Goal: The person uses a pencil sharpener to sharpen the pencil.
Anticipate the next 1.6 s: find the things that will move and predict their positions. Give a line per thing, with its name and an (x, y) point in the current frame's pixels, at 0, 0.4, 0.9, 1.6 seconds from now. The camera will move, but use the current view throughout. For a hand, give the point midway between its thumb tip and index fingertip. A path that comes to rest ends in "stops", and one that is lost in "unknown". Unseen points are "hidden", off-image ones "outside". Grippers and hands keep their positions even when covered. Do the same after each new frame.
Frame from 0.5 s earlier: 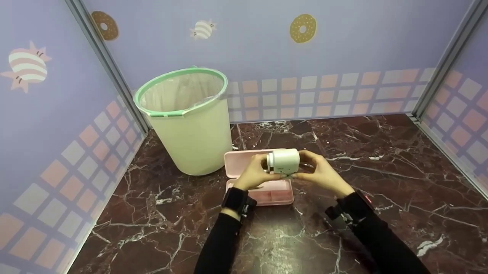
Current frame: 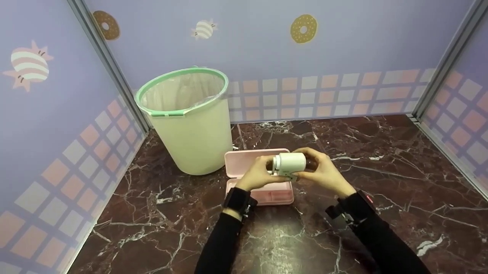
white pencil sharpener: (290, 165) (299, 164) (315, 175) (317, 181)
left hand: (287, 166) (282, 154) (241, 150) unknown
right hand: (290, 162) (298, 161) (314, 171) (317, 176)

